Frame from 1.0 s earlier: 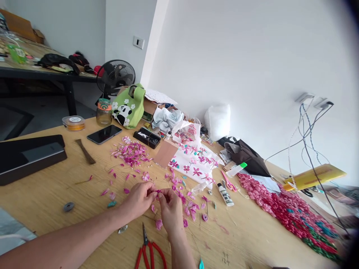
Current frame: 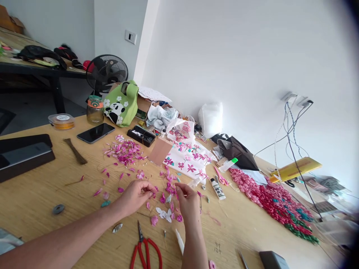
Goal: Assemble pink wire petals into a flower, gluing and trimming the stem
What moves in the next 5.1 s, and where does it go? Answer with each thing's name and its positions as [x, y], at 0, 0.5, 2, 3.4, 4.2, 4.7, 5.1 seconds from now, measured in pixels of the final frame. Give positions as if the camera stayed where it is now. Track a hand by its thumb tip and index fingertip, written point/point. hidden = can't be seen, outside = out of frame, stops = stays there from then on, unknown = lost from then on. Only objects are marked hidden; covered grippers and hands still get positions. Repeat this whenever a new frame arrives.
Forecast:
magenta wire flower bud: [154, 190] [154, 190] [154, 187] [155, 203] [147, 176] [155, 187] [152, 183]
magenta wire petal: hidden hidden [166, 182] [158, 204] [159, 191] [157, 189] [156, 185]
left hand: [153, 193]/[156, 195] [153, 193]/[156, 194] [156, 189]/[156, 189] [155, 205]/[162, 203] [147, 179]/[147, 179] [156, 187]/[156, 191] [152, 183]/[151, 190]
right hand: [176, 186]/[173, 186] [180, 194]/[180, 199] [167, 186]/[168, 188] [158, 205]/[162, 208] [161, 194]/[163, 195] [160, 192]/[159, 193] [158, 187]/[155, 188]

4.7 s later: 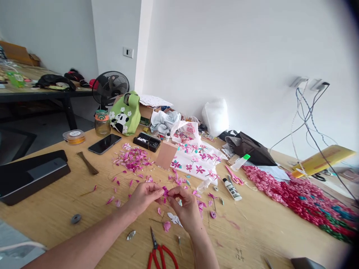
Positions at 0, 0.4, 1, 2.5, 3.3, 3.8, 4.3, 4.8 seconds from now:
magenta wire petal: [167, 194] [165, 190] [166, 192] [180, 184] [185, 186] [170, 193] stops
left hand: [165, 192]/[166, 196] [161, 188]/[160, 195] [164, 189]/[163, 197] [163, 188]/[163, 190] [163, 191]/[160, 181] [166, 195]/[162, 184] [159, 188]/[158, 179] [156, 185]/[157, 180]
right hand: [169, 197]/[168, 198] [167, 191]/[165, 193] [168, 189]/[165, 198] [183, 184]/[181, 189] [188, 186]/[188, 190] [174, 191]/[171, 194] stops

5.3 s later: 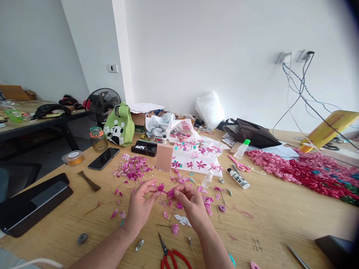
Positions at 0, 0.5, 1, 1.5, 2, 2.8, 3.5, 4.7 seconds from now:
magenta wire flower bud: [160, 188] [161, 188] [164, 192] [165, 192] [160, 188] [167, 200] [167, 199] [164, 198]
magenta wire petal: [171, 194] [174, 191] [169, 193] [169, 194] [173, 194] [169, 201] [169, 199] hidden
left hand: [159, 190]/[157, 180] [161, 191]/[157, 181] [166, 196]/[163, 184] [166, 197]/[163, 185] [163, 193]/[160, 185] [170, 203]/[170, 197] [169, 200]/[170, 198] [169, 200]/[167, 197]
right hand: [175, 189]/[174, 194] [177, 189]/[177, 193] [172, 191]/[172, 195] [171, 191]/[173, 194] [176, 193]/[179, 187] [169, 197]/[173, 191] [169, 196]/[173, 192] [169, 196]/[170, 202]

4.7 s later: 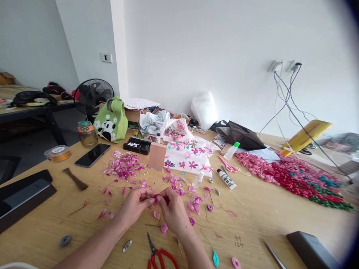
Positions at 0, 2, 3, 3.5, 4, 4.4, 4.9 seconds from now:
magenta wire flower bud: [155, 198] [154, 199] [147, 184] [144, 180] [149, 185] stops
left hand: [160, 200]/[158, 197] [155, 203]/[154, 208] [149, 187]/[149, 194] [147, 185]/[146, 187] [151, 189]/[152, 191] stops
right hand: [161, 196]/[160, 202] [158, 198]/[156, 205] [144, 199]/[145, 219] [175, 186]/[173, 189] [179, 191]/[174, 192] [174, 188]/[174, 190] [178, 185]/[178, 186]

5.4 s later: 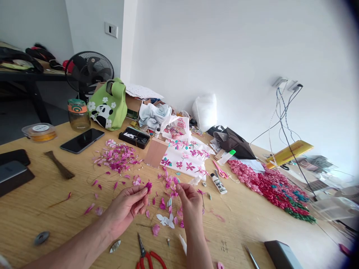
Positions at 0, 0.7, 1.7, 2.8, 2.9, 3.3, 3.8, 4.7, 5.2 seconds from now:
magenta wire flower bud: [149, 185] [149, 186] [148, 186] [148, 186] [148, 187] [153, 192] [151, 190] [150, 188] [158, 207]
light pink wire petal: [176, 181] [164, 194] [166, 194] [171, 190] [170, 190] [163, 195] [157, 186] hidden hidden
left hand: [150, 192]/[150, 193] [150, 190]/[149, 193] [151, 192]/[149, 194] [150, 191]/[150, 193] [150, 191]/[150, 193] [155, 193]/[158, 196] [152, 190]/[156, 192] [152, 193]/[150, 189] [155, 211]/[156, 208]
right hand: [176, 185]/[175, 188] [169, 196]/[167, 199] [169, 192]/[168, 197] [173, 186]/[173, 181] [175, 186]/[176, 179] [171, 189]/[172, 180] [165, 191]/[167, 181] [181, 201]/[178, 206] [182, 221]/[190, 224]

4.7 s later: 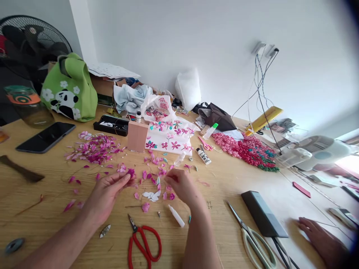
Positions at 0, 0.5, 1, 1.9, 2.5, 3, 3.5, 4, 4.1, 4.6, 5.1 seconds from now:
magenta wire flower bud: [131, 173] [143, 189] [143, 191] [142, 185] [136, 177] [135, 176] [131, 173] [135, 177] [136, 178] stops
pink wire petal: hidden hidden [161, 183] [148, 183] [141, 175] [141, 174] [137, 171] [141, 176] [141, 178] stops
pink wire petal: hidden hidden hidden hidden hidden [153, 177] [151, 184] [146, 189] [145, 188] [143, 185] hidden
left hand: [134, 177]/[133, 174] [141, 193]/[141, 190] [144, 193]/[146, 198] [139, 186]/[139, 198] [133, 178]/[136, 183] [132, 177]/[136, 182] [129, 175]/[132, 180] [134, 178]/[135, 186] [135, 179]/[135, 188] [137, 180]/[136, 193] [136, 180]/[139, 187]
right hand: [167, 178]/[164, 183] [171, 195]/[177, 196] [164, 181]/[166, 187] [151, 183]/[152, 185] [157, 182]/[155, 184] [154, 177]/[156, 182] [152, 183]/[154, 187] [149, 184]/[151, 189] [147, 183]/[151, 189] [146, 181]/[151, 187] [151, 175]/[148, 176]

